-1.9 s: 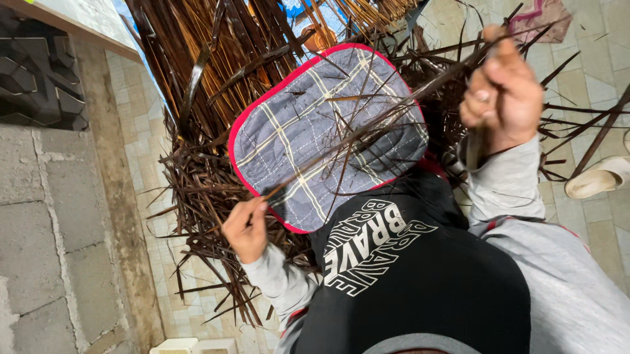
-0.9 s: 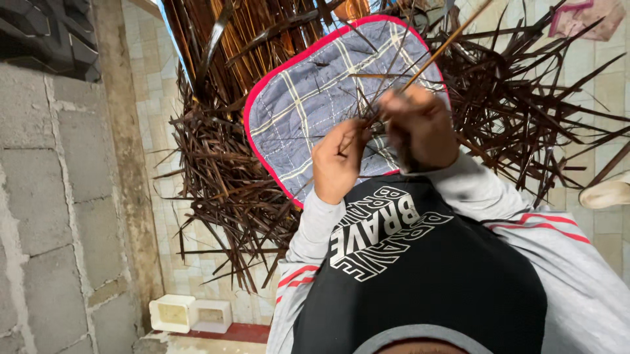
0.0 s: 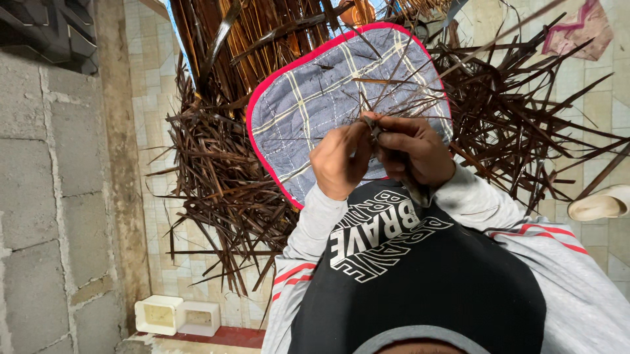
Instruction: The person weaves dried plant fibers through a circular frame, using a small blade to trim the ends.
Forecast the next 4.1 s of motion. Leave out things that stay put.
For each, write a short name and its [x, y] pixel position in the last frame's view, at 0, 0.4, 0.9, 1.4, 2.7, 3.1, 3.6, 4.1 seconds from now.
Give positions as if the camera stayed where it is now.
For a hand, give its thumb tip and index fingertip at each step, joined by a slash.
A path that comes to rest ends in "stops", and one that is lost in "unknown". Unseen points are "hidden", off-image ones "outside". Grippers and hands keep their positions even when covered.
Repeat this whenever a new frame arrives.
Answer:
long dried palm leaf strip: [453, 69] [457, 76] [452, 77] [445, 81] [441, 76] [447, 80] [437, 83] [398, 93]
small knife: [402, 170] [401, 169] [408, 169] [416, 162] [394, 168] [390, 171] [393, 171] [432, 136]
left hand: [364, 129]/[368, 128] [366, 133]/[367, 129] [358, 141]/[361, 134] [354, 148]/[354, 141] [356, 136]/[358, 130] [356, 137]/[358, 134] [359, 139]/[363, 137] [340, 154]/[342, 151]
right hand: [383, 137]/[371, 117] [387, 141]/[376, 120] [394, 133]/[389, 114] [402, 122]/[398, 112] [376, 141]/[365, 118] [370, 147]/[359, 121] [374, 149]/[362, 128] [426, 91]/[408, 78]

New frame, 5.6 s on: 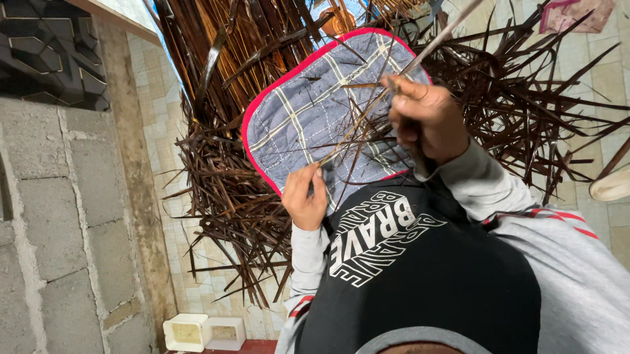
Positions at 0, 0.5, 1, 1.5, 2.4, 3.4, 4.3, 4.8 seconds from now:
long dried palm leaf strip: [396, 83] [393, 78] [393, 86] [393, 87] [402, 107] [388, 120] [392, 117] [386, 112]
small knife: [409, 136] [392, 158] [407, 137] [415, 126] [471, 103] [499, 101] [410, 143] [420, 132]
left hand: [317, 169]/[319, 164] [336, 158]/[340, 153] [325, 171]/[328, 166] [317, 172]/[322, 170] [284, 182]/[288, 181] [308, 170]/[311, 165] [325, 173]/[328, 169] [313, 179]/[317, 174]
right hand: [398, 101]/[390, 76] [372, 134]/[360, 116] [391, 105]/[378, 87] [416, 95]/[397, 63] [479, 42]/[476, 14] [524, 36]/[591, 3] [400, 130]/[387, 106] [408, 105]/[395, 83]

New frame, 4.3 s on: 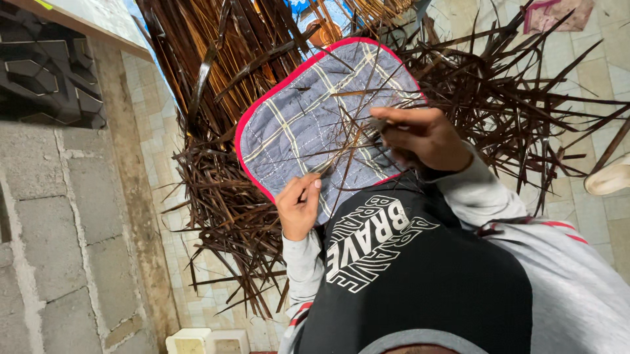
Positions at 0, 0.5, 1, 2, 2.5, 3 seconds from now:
long dried palm leaf strip: [379, 123] [373, 118] [362, 134] [364, 131] [362, 135] [356, 140]
small knife: [398, 148] [407, 136] [433, 104] [432, 124] [420, 134] [432, 131]
left hand: [318, 180]/[320, 176] [306, 187]/[309, 182] [289, 202]/[289, 194] [288, 194]/[287, 187] [290, 195]/[290, 189] [281, 200]/[282, 194]
right hand: [387, 136]/[373, 112] [394, 111]/[380, 90] [426, 77]/[415, 53] [445, 82]/[435, 51] [412, 98]/[402, 71] [426, 84]/[415, 61]

